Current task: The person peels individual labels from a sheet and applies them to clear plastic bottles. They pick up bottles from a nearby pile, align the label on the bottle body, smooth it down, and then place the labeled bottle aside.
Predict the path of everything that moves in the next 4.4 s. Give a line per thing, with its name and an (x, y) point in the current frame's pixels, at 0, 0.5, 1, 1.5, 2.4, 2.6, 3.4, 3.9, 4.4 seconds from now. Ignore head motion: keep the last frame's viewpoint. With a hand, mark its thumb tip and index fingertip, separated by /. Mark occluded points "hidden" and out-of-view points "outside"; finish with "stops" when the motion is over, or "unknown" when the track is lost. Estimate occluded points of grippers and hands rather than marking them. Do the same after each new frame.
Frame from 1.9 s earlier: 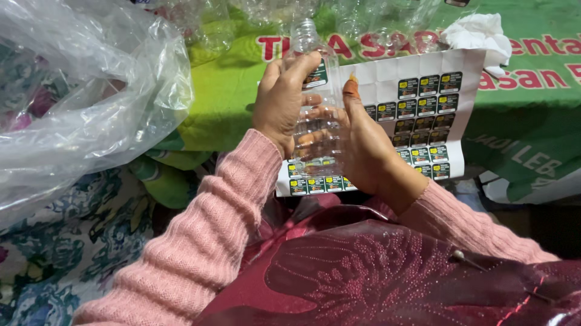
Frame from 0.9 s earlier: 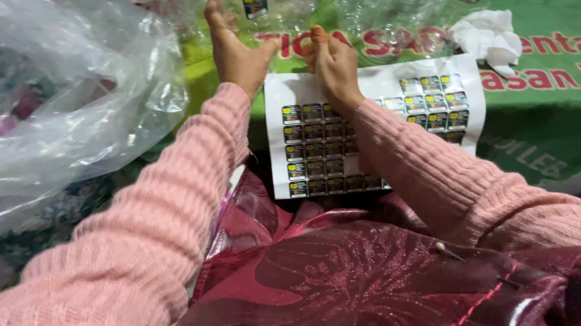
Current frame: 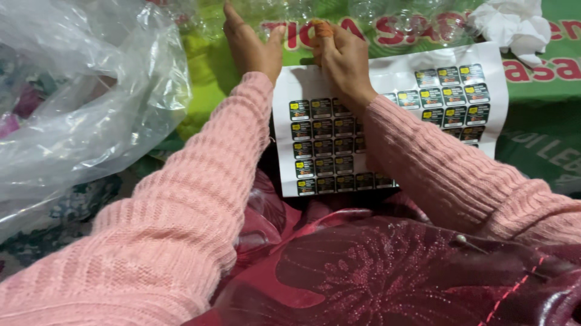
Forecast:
clear plastic bottle with label: (261, 11) (272, 5) hidden hidden hidden hidden hidden hidden hidden
clear plastic bottle: hidden hidden hidden hidden outside outside outside outside (170, 27)
large clear plastic bag: (82, 104) (82, 104) (82, 104) outside outside outside (2, 134) stops
left hand: (280, 28)/(223, 3) (252, 87)/(216, 59) (8, 92)/outside outside outside outside outside unknown
right hand: (320, 24)/(310, 33) (321, 30)/(315, 33) (232, 42)/(228, 35) outside outside outside outside outside outside

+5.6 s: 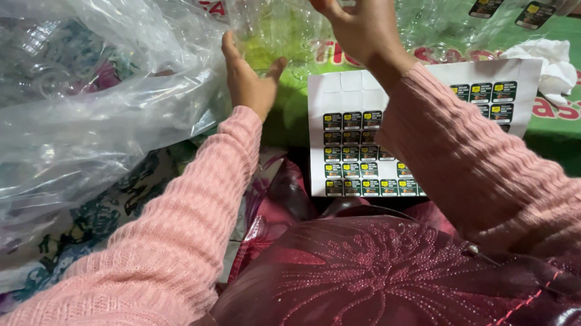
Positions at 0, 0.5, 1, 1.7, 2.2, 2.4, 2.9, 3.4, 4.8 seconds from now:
white sheet of labels: (418, 129) (403, 130) (406, 137) (396, 101) (335, 122) (339, 154) (332, 153) (327, 156) (332, 152)
clear plastic bottle: (254, 36) (266, 56) stops
clear plastic bottle: (296, 36) (300, 43) (305, 51) stops
left hand: (283, 60)/(225, 29) (317, 54)/(304, 18) (407, 117)/(411, 93) (399, 22)/(394, 20) (352, 39)/(344, 30) (350, 105)/(342, 96) (376, 134)/(372, 101) (379, 112)/(379, 98) (376, 104)/(374, 96)

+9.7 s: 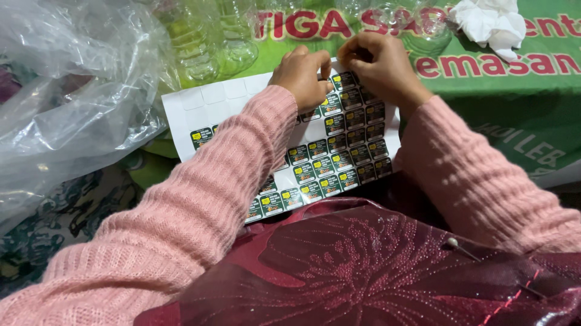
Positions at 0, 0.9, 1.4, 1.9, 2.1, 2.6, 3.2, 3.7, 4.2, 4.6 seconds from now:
white sheet of labels: (290, 136) (291, 136) (291, 132) (297, 133) (302, 129) (305, 121) (298, 127) (311, 123) (306, 125) (303, 122)
left hand: (333, 90)/(324, 78) (325, 103)/(313, 71) (337, 88)/(320, 57) (353, 70)/(349, 73) (366, 68)/(365, 45) (375, 81)/(383, 64) (378, 91)/(376, 70) (321, 81)/(314, 67) (315, 79)/(319, 76) (329, 83)/(337, 75)
right hand: (348, 60)/(341, 53) (330, 92)/(332, 76) (365, 74)/(387, 45) (396, 69)/(391, 55) (394, 64)/(383, 58) (397, 55)/(385, 52) (385, 64)/(372, 52) (417, 41)/(418, 26) (349, 76)/(342, 71) (340, 82)/(345, 77)

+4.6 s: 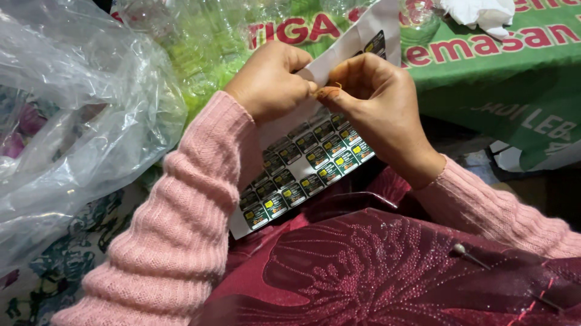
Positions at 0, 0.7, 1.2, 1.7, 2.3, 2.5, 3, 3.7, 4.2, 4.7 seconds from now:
white sheet of labels: (292, 134) (297, 133) (295, 136) (295, 137) (290, 132) (289, 130) (270, 132) (256, 131) stops
left hand: (315, 88)/(323, 78) (325, 85)/(326, 84) (319, 86)/(322, 86) (317, 85)/(316, 88) (303, 64)/(303, 68) (298, 66)/(301, 61) (269, 69)/(275, 49) (331, 63)/(329, 54) (323, 67)/(310, 56) (337, 76)/(319, 56)
right hand: (326, 88)/(330, 81) (334, 92)/(338, 83) (332, 93)/(332, 85) (330, 90)/(331, 83) (346, 64)/(353, 47) (365, 43)/(388, 9) (376, 64)/(360, 66) (359, 77)/(347, 66) (332, 81)/(318, 75) (332, 78)/(314, 68)

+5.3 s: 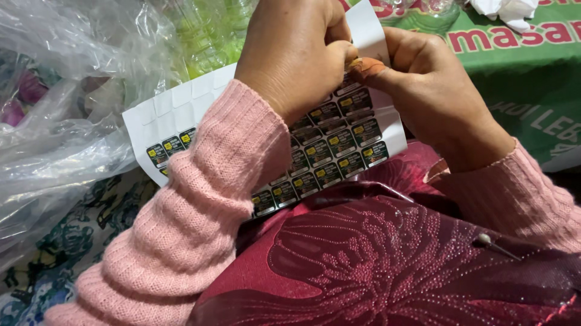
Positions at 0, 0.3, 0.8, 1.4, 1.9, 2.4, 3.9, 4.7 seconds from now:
white sheet of labels: (271, 120) (271, 119) (272, 120) (263, 126) (256, 136) stops
small dark green label: hidden hidden hidden (352, 27) (361, 24) (371, 39) (354, 44) (371, 30)
clear plastic bottle: (203, 34) (203, 34) (203, 34) (203, 34) (203, 34) (203, 34) (203, 34) outside
left hand: (349, 47)/(342, 49) (344, 38)/(337, 44) (339, 42)/(336, 48) (340, 15)/(343, 30) (336, 33)/(353, 41) (350, 49)/(360, 56) (353, 69)/(355, 66) (231, 19)/outside
right hand: (357, 63)/(344, 53) (358, 63)/(345, 57) (356, 65)/(343, 57) (353, 71)/(342, 58) (377, 45)/(374, 15) (390, 30)/(382, 27) (370, 46)/(366, 50) (390, 41)/(387, 44)

